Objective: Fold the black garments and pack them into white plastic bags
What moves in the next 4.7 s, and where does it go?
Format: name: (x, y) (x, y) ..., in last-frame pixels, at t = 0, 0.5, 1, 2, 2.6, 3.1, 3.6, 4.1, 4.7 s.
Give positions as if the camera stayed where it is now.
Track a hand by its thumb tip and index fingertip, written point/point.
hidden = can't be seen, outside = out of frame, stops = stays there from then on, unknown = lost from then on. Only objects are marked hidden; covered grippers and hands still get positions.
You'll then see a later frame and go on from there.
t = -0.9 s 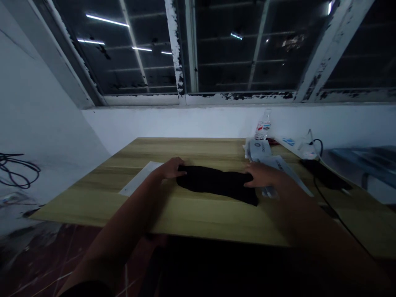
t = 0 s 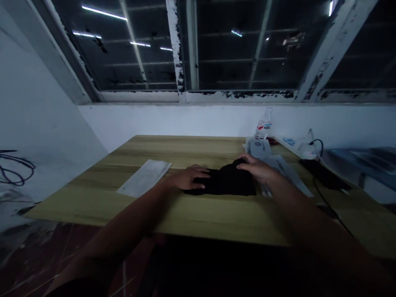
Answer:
black garment: (222, 181) (199, 178) (219, 195) (214, 198) (212, 193) (210, 205) (202, 201) (198, 193) (204, 182)
white translucent plastic bag: (145, 178) (153, 177) (180, 166) (214, 168) (209, 167) (208, 176) (205, 177) (200, 176) (200, 175)
left hand: (207, 189)/(212, 178) (163, 162)/(160, 152) (191, 175)/(196, 168) (201, 177)/(205, 177) (196, 179)/(207, 172) (203, 179)/(209, 180) (206, 179)/(216, 177) (207, 180)/(216, 177) (206, 173)/(212, 170)
right hand: (236, 166)/(236, 159) (206, 200)/(197, 182) (216, 198)/(214, 200) (211, 184)/(209, 182) (217, 187)/(216, 176) (216, 223)/(202, 191) (207, 210)/(197, 189) (202, 216)/(200, 191) (203, 205)/(202, 191)

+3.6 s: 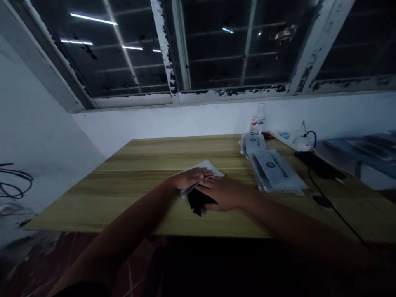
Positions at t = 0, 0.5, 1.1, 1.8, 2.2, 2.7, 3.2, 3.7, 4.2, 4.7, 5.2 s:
black garment: (200, 200) (196, 192) (201, 181) hidden hidden hidden (206, 162) hidden hidden hidden hidden
white translucent plastic bag: (201, 177) (196, 176) (197, 175) (202, 170) (202, 167) (204, 163) (207, 162) (247, 143) (222, 147) stops
white translucent plastic bag: (278, 170) (278, 170) (278, 170) (278, 170) (278, 170) (278, 170) (278, 170) (278, 170) (228, 183) (195, 175) (192, 175)
left hand: (203, 178)/(213, 175) (204, 179)/(213, 175) (203, 172)/(209, 169) (206, 190)/(206, 181) (210, 182)/(208, 185) (188, 163)/(187, 161) (182, 150)/(179, 153) (195, 161)/(192, 156) (210, 202)/(220, 181) (209, 190)/(212, 176) (212, 187)/(215, 181)
right hand: (206, 208)/(195, 188) (201, 215)/(198, 190) (201, 204)/(200, 190) (216, 184)/(215, 180) (214, 182)/(214, 185) (227, 164)/(227, 166) (223, 160)/(226, 168) (255, 152)/(257, 144) (236, 157)/(234, 150) (223, 183)/(219, 182) (219, 184)/(219, 187)

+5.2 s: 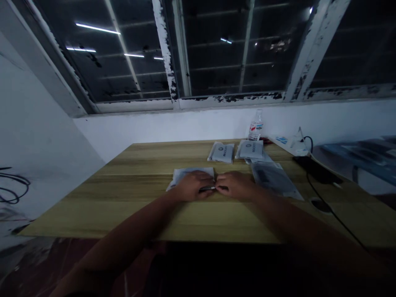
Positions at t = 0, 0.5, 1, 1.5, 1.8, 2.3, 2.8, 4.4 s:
white translucent plastic bag: (192, 180) (212, 169) (215, 173) (211, 180) (208, 181) (201, 185) (165, 185) (154, 188)
black garment: hidden hidden (214, 178) (212, 185) (218, 186) (214, 187) (222, 184) (214, 188)
left hand: (212, 191)/(215, 186) (202, 175)/(202, 176) (203, 184)/(204, 184) (204, 177)/(210, 170) (201, 175)/(209, 171) (206, 179)/(212, 173) (173, 162)/(168, 168) (192, 177)/(188, 183)
right hand: (219, 188)/(219, 191) (234, 170)/(234, 173) (223, 180)/(219, 178) (217, 182)/(220, 185) (217, 194)/(210, 178) (218, 190)/(213, 189) (221, 177)/(221, 176) (232, 185)/(235, 188)

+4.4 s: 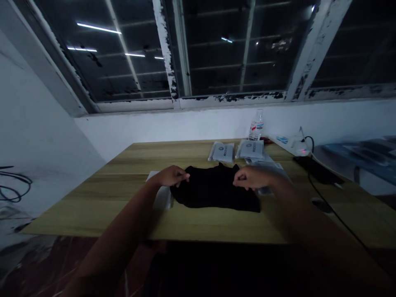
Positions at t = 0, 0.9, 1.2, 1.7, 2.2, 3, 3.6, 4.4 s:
black garment: hidden hidden hidden hidden hidden hidden (216, 161) (216, 174)
white translucent plastic bag: (222, 152) (222, 152) (222, 152) (222, 152) (222, 152) (226, 139) (215, 159) (216, 171)
black garment: (214, 187) (213, 186) (213, 183) (212, 183) (214, 180) (209, 167) (207, 153) (207, 153)
left hand: (191, 177)/(188, 182) (200, 183)/(204, 180) (199, 193)/(207, 183) (206, 185)/(210, 183) (210, 196)/(214, 180) (206, 181)/(209, 169) (220, 154)/(221, 144) (231, 152)/(231, 150)
right hand: (232, 185)/(234, 188) (218, 161)/(215, 155) (219, 158)/(218, 156) (216, 158)/(216, 153) unknown

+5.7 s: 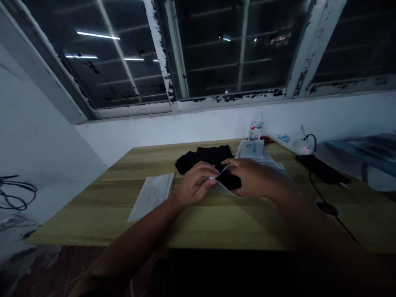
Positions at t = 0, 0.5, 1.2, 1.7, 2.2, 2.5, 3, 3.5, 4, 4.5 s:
black garment: (228, 179) (265, 137) (208, 182) (218, 191) (214, 185) (212, 188) (217, 203) (205, 138) (205, 164) (206, 164)
white translucent plastic bag: (220, 181) (185, 170) (154, 197) (154, 197) (154, 197) (154, 197) (154, 197) (154, 197) (159, 188) (156, 188)
left hand: (214, 181)/(218, 178) (167, 175)/(173, 177) (178, 165)/(180, 164) (188, 206)/(193, 192) (176, 164)/(176, 158) (185, 211)/(189, 206) (167, 170)/(168, 170) (162, 124)/(163, 124) (176, 176)/(177, 174) (161, 186)/(164, 184)
right hand: (228, 190)/(221, 179) (264, 136)/(265, 129) (224, 160)/(224, 166) (248, 195)/(243, 185) (245, 156)/(246, 153) (254, 208)/(249, 206) (262, 183)/(265, 177) (245, 109)/(239, 106) (235, 176)/(232, 174) (243, 159)/(241, 159)

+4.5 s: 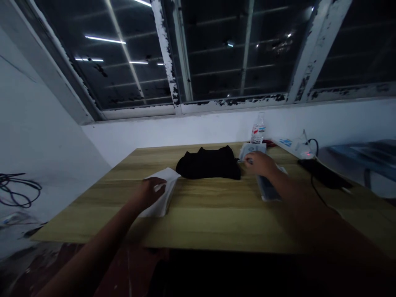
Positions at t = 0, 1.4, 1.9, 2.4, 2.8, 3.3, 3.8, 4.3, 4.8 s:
white translucent plastic bag: (161, 187) (141, 199) (141, 199) (141, 199) (141, 199) (141, 199) (141, 199) hidden hidden
white translucent plastic bag: (252, 152) (256, 144) (223, 165) (243, 144) (237, 139) (217, 162) (223, 149) (156, 194) (151, 195)
black garment: hidden (255, 142) (222, 168) (243, 144) (236, 140) (216, 163) (241, 121) (240, 177) (233, 184)
left hand: (164, 186)/(167, 185) (188, 174)/(195, 168) (224, 142)/(215, 148) (218, 148)/(212, 151) (205, 136)/(200, 138) (216, 135)/(212, 137) (211, 146)/(208, 148) (154, 205)/(158, 196) (192, 160)/(197, 167)
right hand: (245, 162)/(243, 162) (263, 127)/(260, 128) (223, 146)/(223, 149) (254, 109)/(252, 112) (261, 114)/(262, 113) (236, 155)/(225, 148) (255, 112)/(251, 108) (236, 168)/(235, 159) (228, 174)/(239, 173)

